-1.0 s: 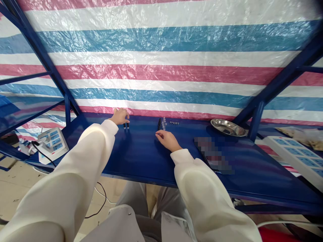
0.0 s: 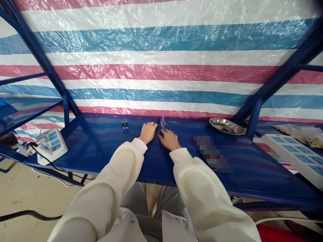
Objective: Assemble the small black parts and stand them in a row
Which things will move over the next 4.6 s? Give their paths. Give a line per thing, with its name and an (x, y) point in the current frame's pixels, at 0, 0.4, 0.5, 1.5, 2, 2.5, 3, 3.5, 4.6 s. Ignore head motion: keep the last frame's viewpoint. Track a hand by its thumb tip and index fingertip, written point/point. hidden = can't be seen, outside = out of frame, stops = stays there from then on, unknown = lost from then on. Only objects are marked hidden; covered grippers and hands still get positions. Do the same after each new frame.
small black part: hidden (147, 127) (147, 127) (148, 127) (150, 127) (151, 126) (153, 130) (154, 131) (131, 122)
small clear tube: hidden hidden hidden (156, 130) (158, 126) (158, 125) (156, 129) (156, 130) (131, 125)
left hand: (155, 130)/(158, 127) (149, 128)/(149, 128) (147, 127)/(146, 127) (147, 127)/(145, 127) (149, 128)/(148, 128) (151, 127)/(148, 127) (153, 129)/(151, 130) (155, 131)/(151, 131) (129, 119)/(130, 120)

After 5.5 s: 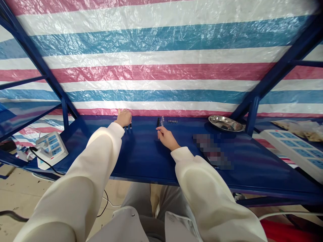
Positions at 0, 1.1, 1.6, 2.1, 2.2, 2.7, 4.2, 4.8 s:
left hand: (129, 122)/(130, 123) (130, 123)/(130, 122) (154, 130)/(157, 120) (156, 128)/(158, 124) (154, 127)/(156, 126) (148, 129)/(147, 129) (147, 128)/(147, 127) (153, 129)/(152, 128)
right hand: (158, 132)/(155, 130) (162, 132)/(159, 133) (162, 134)/(161, 129) (159, 133)/(160, 127) (159, 132)/(160, 127) (158, 131)/(160, 126) (160, 124)/(160, 126) (160, 127)/(158, 126)

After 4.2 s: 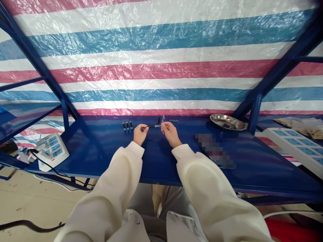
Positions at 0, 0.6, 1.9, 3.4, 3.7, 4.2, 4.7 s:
small black part: (151, 126) (156, 127) (134, 123) stops
small clear tube: (157, 126) (159, 127) (134, 127) stops
left hand: (148, 128)/(148, 127) (153, 129)/(153, 128) (132, 121)/(133, 122) (154, 125)/(155, 125) (150, 129)/(150, 129) (150, 128)/(149, 128) (148, 127)/(147, 127)
right hand: (161, 124)/(161, 125) (161, 127)/(159, 125) (159, 133)/(154, 125) (159, 130)/(160, 125) (158, 129)/(160, 124) (158, 131)/(157, 127) (157, 128)/(159, 135)

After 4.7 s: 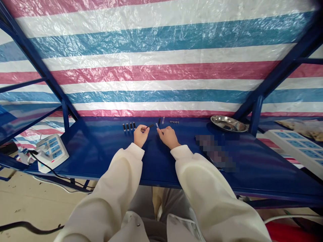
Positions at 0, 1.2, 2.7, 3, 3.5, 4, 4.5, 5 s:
small black part: (151, 126) (154, 127) (155, 129) (155, 127) (146, 124) (139, 125) stops
small clear tube: (157, 126) (159, 127) (157, 129) (157, 128) (147, 127) (139, 128) stops
left hand: (148, 128)/(147, 128) (151, 130)/(151, 128) (154, 130)/(155, 129) (152, 128)/(153, 127) (146, 121)/(146, 123) (136, 122)/(138, 123) stops
right hand: (157, 129)/(159, 136) (160, 125)/(160, 126) (158, 133)/(156, 128) (157, 131)/(155, 130) (154, 133)/(153, 125) (155, 133)/(152, 129) stops

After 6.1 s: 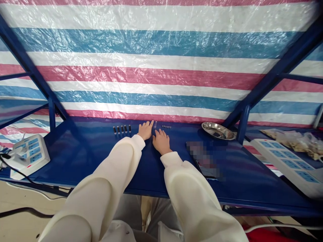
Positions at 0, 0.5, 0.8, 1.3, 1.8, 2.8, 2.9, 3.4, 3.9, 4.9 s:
small black part: (153, 125) (148, 131) (146, 131) (146, 131) (145, 130) (147, 130) (147, 131) (144, 132) (138, 129) (136, 127)
small clear tube: (156, 124) (156, 124) (156, 124) (156, 124) (151, 128) (149, 131) (148, 132) (145, 133) (138, 132) (136, 130)
left hand: (151, 130)/(154, 121) (147, 132)/(147, 131) (145, 133)/(145, 131) (145, 133)/(144, 131) (143, 132)/(143, 131) (146, 131)/(144, 131) (145, 131)/(144, 131) (144, 132)/(143, 132) (128, 124)/(128, 127) (138, 131)/(139, 133)
right hand: (154, 136)/(155, 131) (152, 133)/(154, 127) (152, 132)/(154, 126) (157, 126)/(155, 124) (156, 124)/(155, 127) (149, 133)/(145, 130) (148, 135)/(145, 130) (145, 134)/(143, 133) (137, 133)/(139, 135) (142, 137)/(141, 133)

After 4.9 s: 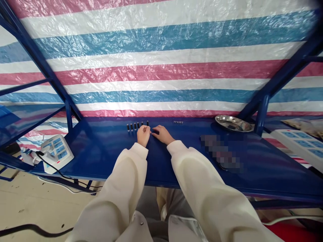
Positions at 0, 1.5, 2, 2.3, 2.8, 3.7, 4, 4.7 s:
small black part: (147, 123) (147, 123) (147, 123) (148, 124) (148, 125) (154, 128) (154, 129) (155, 131)
small clear tube: (148, 126) (148, 126) hidden hidden hidden (160, 128) (163, 123) (159, 130)
left hand: (149, 127)/(150, 129) (156, 133)/(157, 137) (150, 128)/(145, 118) (150, 127)/(146, 117) (148, 126)/(149, 125) (151, 124)/(151, 132) (153, 125)/(152, 129) (156, 126)/(156, 130)
right hand: (152, 133)/(151, 130) (157, 137)/(155, 132) (157, 137)/(155, 132) (159, 133)/(155, 131) (157, 134)/(153, 132) (161, 124)/(161, 126) (166, 122)/(165, 123) (155, 134)/(157, 137)

